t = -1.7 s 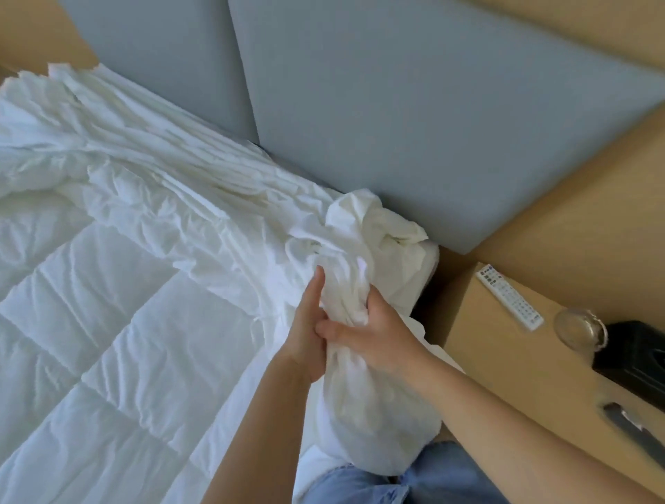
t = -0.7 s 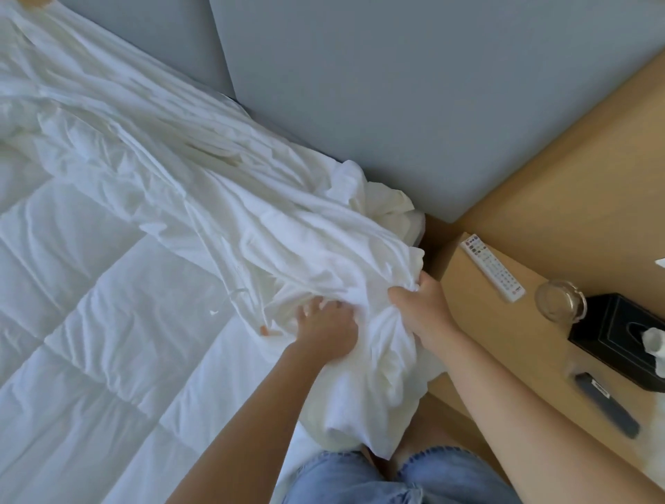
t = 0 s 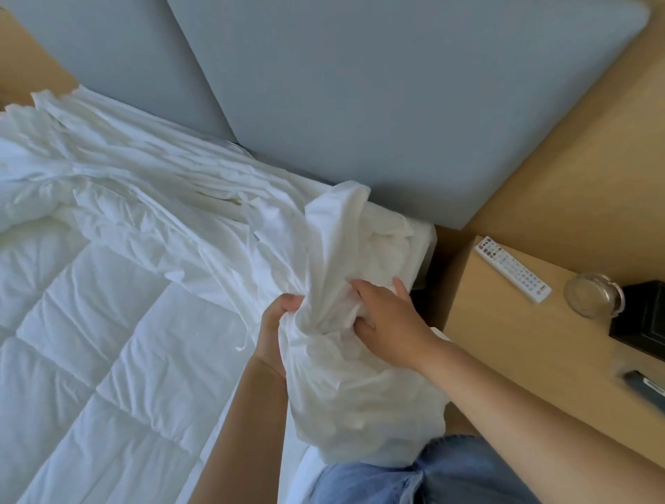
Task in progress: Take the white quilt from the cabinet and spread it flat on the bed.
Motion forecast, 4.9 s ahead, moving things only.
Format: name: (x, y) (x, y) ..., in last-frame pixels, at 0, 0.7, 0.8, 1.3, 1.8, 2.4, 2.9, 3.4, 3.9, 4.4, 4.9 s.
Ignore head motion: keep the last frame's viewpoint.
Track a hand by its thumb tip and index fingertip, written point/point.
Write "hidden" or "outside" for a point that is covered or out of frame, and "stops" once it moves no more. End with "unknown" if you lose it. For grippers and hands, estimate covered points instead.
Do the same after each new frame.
white duvet cover: (275, 234) (294, 227) (296, 230) (298, 221) (304, 224) (295, 224) (290, 223) (283, 221) (272, 218) (288, 228) (289, 243)
left hand: (317, 308)/(332, 313) (351, 278)/(376, 294) (364, 285)/(377, 303) (336, 301)/(326, 311) (356, 295)/(346, 308) (349, 278)/(367, 293) (348, 295)/(353, 297) (346, 282)/(358, 283) (285, 288)/(303, 285) (305, 317)/(312, 310) (326, 344)/(331, 340)
right hand: (356, 310)/(347, 288) (353, 300)/(357, 312) (357, 301)/(356, 317) (365, 304)/(357, 286) (337, 333)/(343, 338) (352, 287)/(362, 296) (369, 288)/(363, 255) (327, 290)/(326, 244) (344, 277)/(350, 281) (390, 362)/(385, 375) (353, 397)/(362, 399)

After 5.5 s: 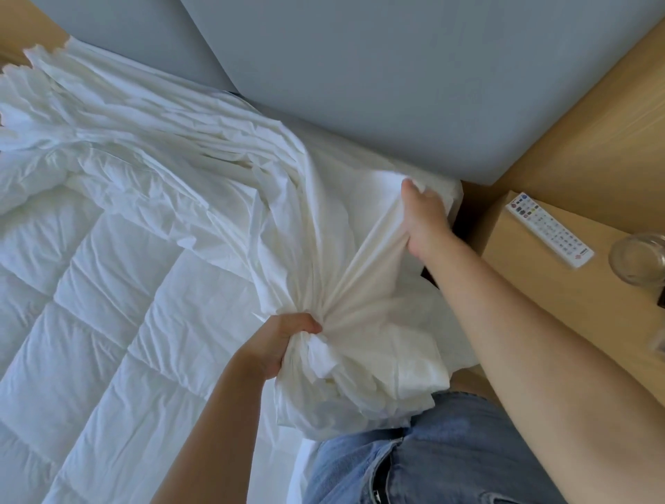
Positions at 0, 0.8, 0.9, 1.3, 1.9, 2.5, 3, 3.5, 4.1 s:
white duvet cover: (286, 213) (276, 206) (277, 206) (278, 200) (286, 206) (283, 216) (284, 220) (292, 211) (296, 209)
left hand: (320, 331)/(331, 319) (349, 303)/(361, 293) (345, 305)/(360, 297) (339, 295)/(347, 299) (310, 310)/(314, 310) (351, 323)/(356, 312) (327, 299)/(356, 285) (364, 272)/(382, 285) (375, 293)/(388, 287)
right hand: (400, 184)/(392, 189) (351, 287)/(353, 294) (343, 284)/(343, 297) (379, 237)/(378, 259) (466, 184)/(473, 179) (410, 195)/(417, 215) (333, 295)/(349, 310) (345, 317)/(341, 268) (373, 274)/(379, 272)

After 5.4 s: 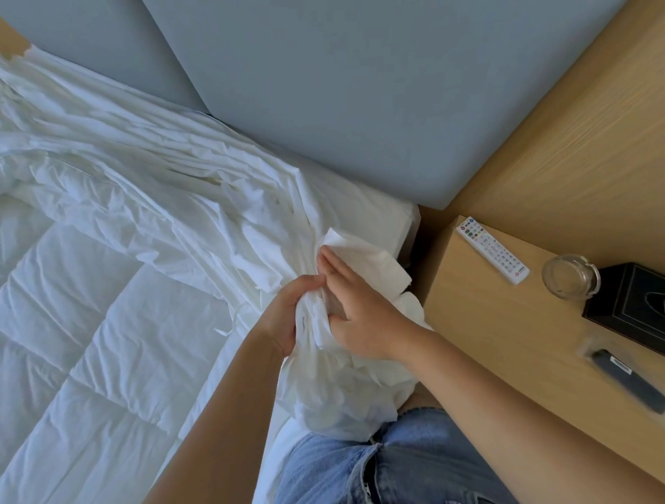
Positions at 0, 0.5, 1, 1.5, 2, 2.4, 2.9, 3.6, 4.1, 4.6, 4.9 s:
white duvet cover: (260, 218) (260, 218) (264, 215) (266, 212) (270, 210) (277, 135) (290, 193) (348, 218) (353, 227) (255, 210) (263, 219)
white quilt: (99, 348) (99, 348) (99, 348) (99, 348) (99, 348) (99, 348) (99, 348) (99, 348) (240, 342) (89, 346) (129, 342)
left hand: (327, 277)/(347, 283) (344, 288)/(351, 286) (327, 288)/(341, 284) (340, 285)/(350, 281) (330, 221)/(364, 232) (346, 50)/(397, 63) (359, 211)/(384, 212) (401, 299)/(393, 285) (356, 362)/(353, 354) (226, 314)/(219, 310) (264, 298)/(246, 266)
right hand: (327, 309)/(314, 256) (332, 295)/(316, 250) (344, 259)/(352, 276) (411, 263)/(411, 260) (318, 285)/(346, 236) (362, 113)/(368, 63) (367, 251)/(371, 219) (397, 254)/(402, 235) (403, 255)/(403, 237) (279, 290)/(283, 262) (291, 283)/(297, 257)

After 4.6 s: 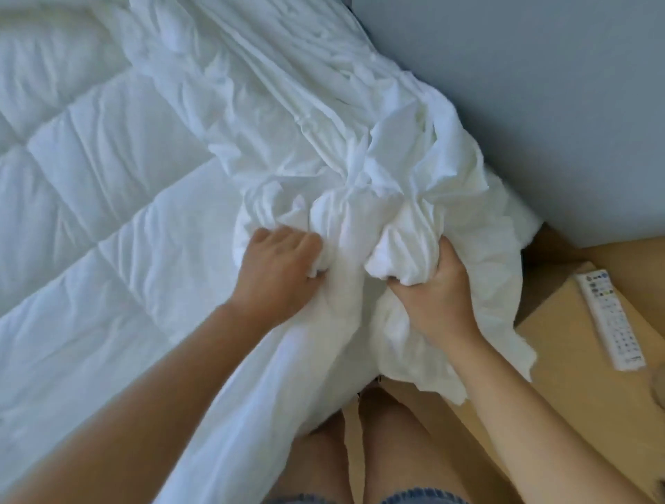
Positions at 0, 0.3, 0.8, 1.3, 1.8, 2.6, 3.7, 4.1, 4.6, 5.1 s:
white duvet cover: (400, 156) (404, 173) (401, 179) (398, 207) (418, 215) (417, 210) (408, 238) (404, 259) (330, 364) (363, 331)
white quilt: (135, 239) (180, 256) (159, 274) (135, 300) stops
left hand: (301, 269)/(297, 261) (362, 276)/(349, 223) (393, 307)/(389, 313) (408, 309)/(398, 283) (399, 308)/(387, 277) (401, 294)/(386, 276) (402, 351)/(344, 324) (425, 380)/(410, 362) (234, 485)/(217, 469) (430, 339)/(383, 314)
right hand: (381, 272)/(402, 240) (399, 270)/(427, 242) (401, 263)/(442, 231) (353, 339)/(366, 296) (417, 303)/(430, 304) (400, 296)/(404, 318) (511, 325)/(498, 320) (457, 291)/(476, 306) (499, 384)/(492, 363) (491, 430)/(495, 436)

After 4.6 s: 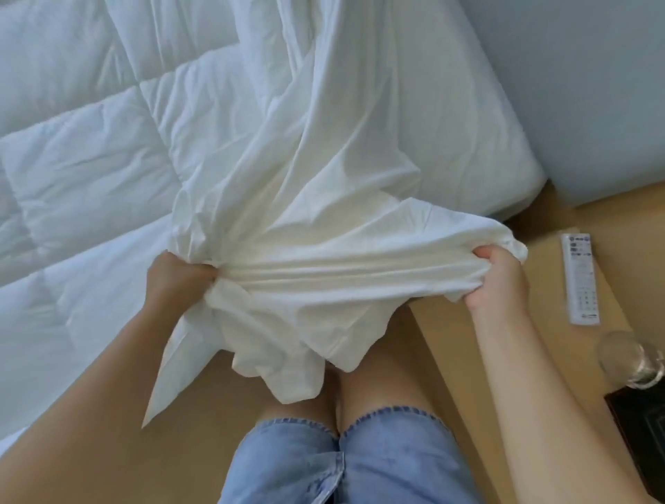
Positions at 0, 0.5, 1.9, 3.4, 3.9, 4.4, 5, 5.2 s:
white duvet cover: (327, 197) (365, 167) (466, 142) (461, 122) (474, 96) (462, 65) (463, 34) (460, 50)
left hand: (220, 271)/(207, 266) (419, 196)/(383, 180) (489, 163)/(472, 152) (476, 164)/(438, 165) (467, 167)/(469, 151) (444, 53)/(450, 85) (504, 54)/(470, 88) (423, 67)/(420, 75)
right hand: (467, 252)/(466, 244) (450, 271)/(452, 260) (505, 235)/(500, 231) (483, 196)/(499, 209) (464, 132)/(465, 131) (454, 92)/(472, 90) (461, 60)/(465, 67) (474, 74)/(481, 58)

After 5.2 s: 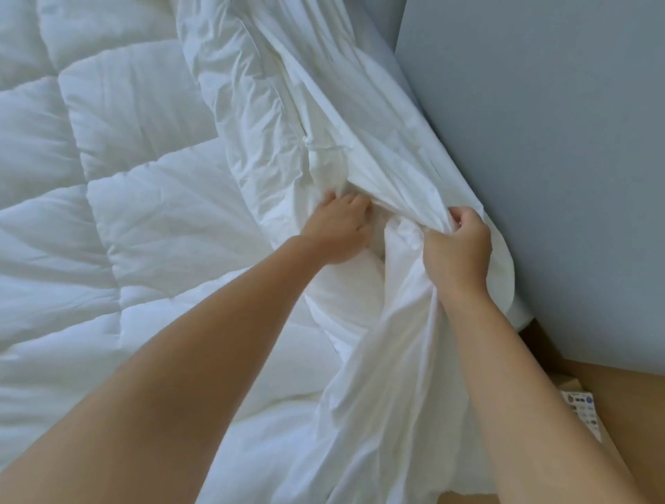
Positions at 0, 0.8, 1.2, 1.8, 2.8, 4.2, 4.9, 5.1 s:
white duvet cover: (410, 197) (385, 190) (397, 168) (395, 172) (401, 191) (329, 214) (327, 292) (344, 305)
left hand: (370, 210)/(370, 213) (335, 226)/(367, 202) (354, 217)/(341, 194) (329, 204)/(334, 191) (342, 229)/(341, 199) (247, 234)/(252, 223) (168, 358)/(162, 345) (282, 385)/(254, 358)
right hand: (426, 230)/(434, 210) (386, 181)/(389, 178) (420, 169)/(429, 172) (425, 169)/(428, 172) (428, 191)/(427, 181) (188, 310)/(209, 238) (292, 419)/(302, 389) (354, 420)/(384, 377)

